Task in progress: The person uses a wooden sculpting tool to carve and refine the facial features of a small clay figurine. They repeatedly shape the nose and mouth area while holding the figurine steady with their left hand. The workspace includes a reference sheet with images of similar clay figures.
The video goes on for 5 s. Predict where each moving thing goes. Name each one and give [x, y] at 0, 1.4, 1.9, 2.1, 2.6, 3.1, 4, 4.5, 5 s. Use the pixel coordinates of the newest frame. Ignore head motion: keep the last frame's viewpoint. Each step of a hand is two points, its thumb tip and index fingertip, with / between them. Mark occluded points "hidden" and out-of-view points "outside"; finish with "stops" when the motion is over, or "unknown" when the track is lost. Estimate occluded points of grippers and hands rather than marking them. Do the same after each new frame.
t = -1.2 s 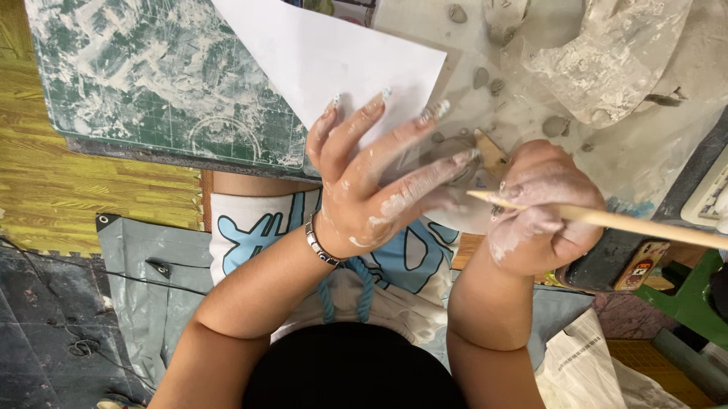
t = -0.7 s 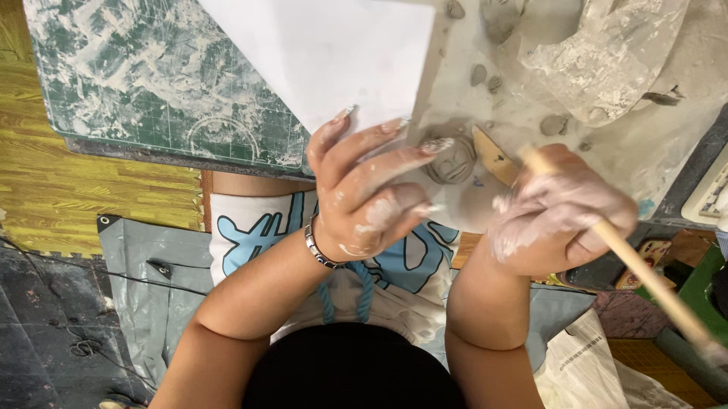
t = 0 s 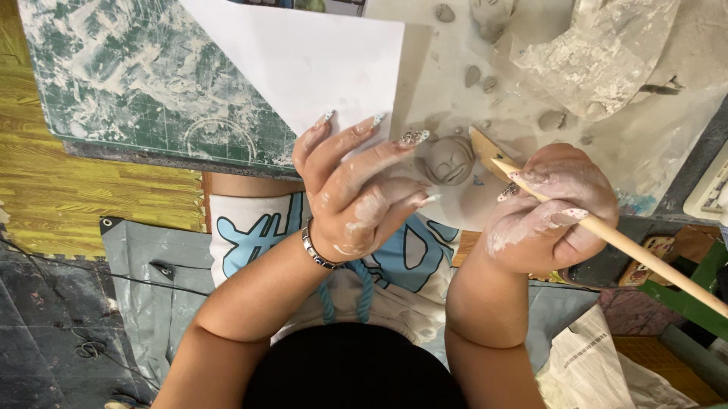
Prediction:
long pointed wooden sculpting tool: [620, 242] [599, 226] [595, 229] [592, 235] [595, 238] [602, 227] [605, 219] [606, 224] [589, 232]
left hand: [437, 196]/[411, 184] [466, 192]/[450, 135] [464, 192]/[450, 136] [464, 191]/[449, 136] [461, 186]/[448, 134] [465, 189]/[447, 132] [463, 186]/[450, 130] stops
right hand: [562, 216]/[551, 181] [508, 200]/[504, 171] [501, 203]/[501, 174] [490, 211]/[491, 180] [500, 213]/[493, 182] [514, 210]/[506, 175] [517, 204]/[510, 172] [531, 216]/[515, 182] [499, 212]/[496, 182]

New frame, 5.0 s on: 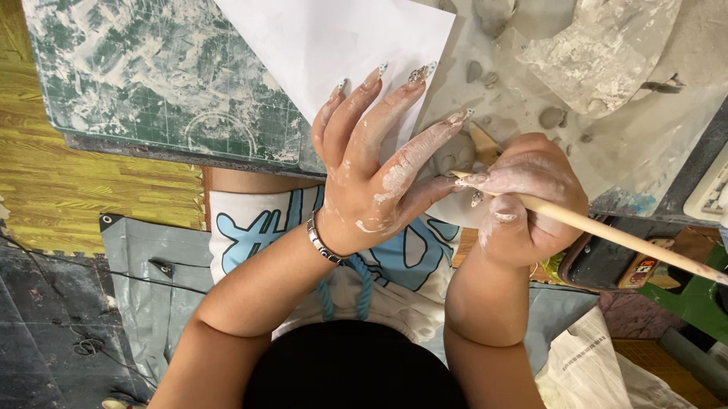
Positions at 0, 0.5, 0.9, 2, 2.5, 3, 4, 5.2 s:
long pointed wooden sculpting tool: [593, 227] [596, 220] [620, 224] [469, 254] [504, 244] [684, 254] [623, 284] [612, 282]
small round gray clay figurine: [453, 156] [453, 155] [455, 155] [466, 158] [463, 159] [488, 175] [488, 206] [487, 207]
translucent plastic work sheet: [531, 90] [531, 90] [531, 90] [531, 90] [531, 90] [556, 79] [546, 103] [546, 103]
left hand: [462, 183]/[451, 125] [463, 184]/[450, 125] [469, 186]/[453, 121] [458, 186]/[466, 132] [462, 192]/[462, 131] [473, 205]/[463, 147] [482, 218]/[510, 186] [471, 203]/[510, 186]
right hand: [502, 207]/[500, 179] [510, 201]/[501, 177] [558, 215]/[539, 181] [436, 232]/[461, 216] [472, 223]/[506, 207] [630, 244]/[605, 205] [565, 244]/[564, 224] [553, 237]/[554, 222]

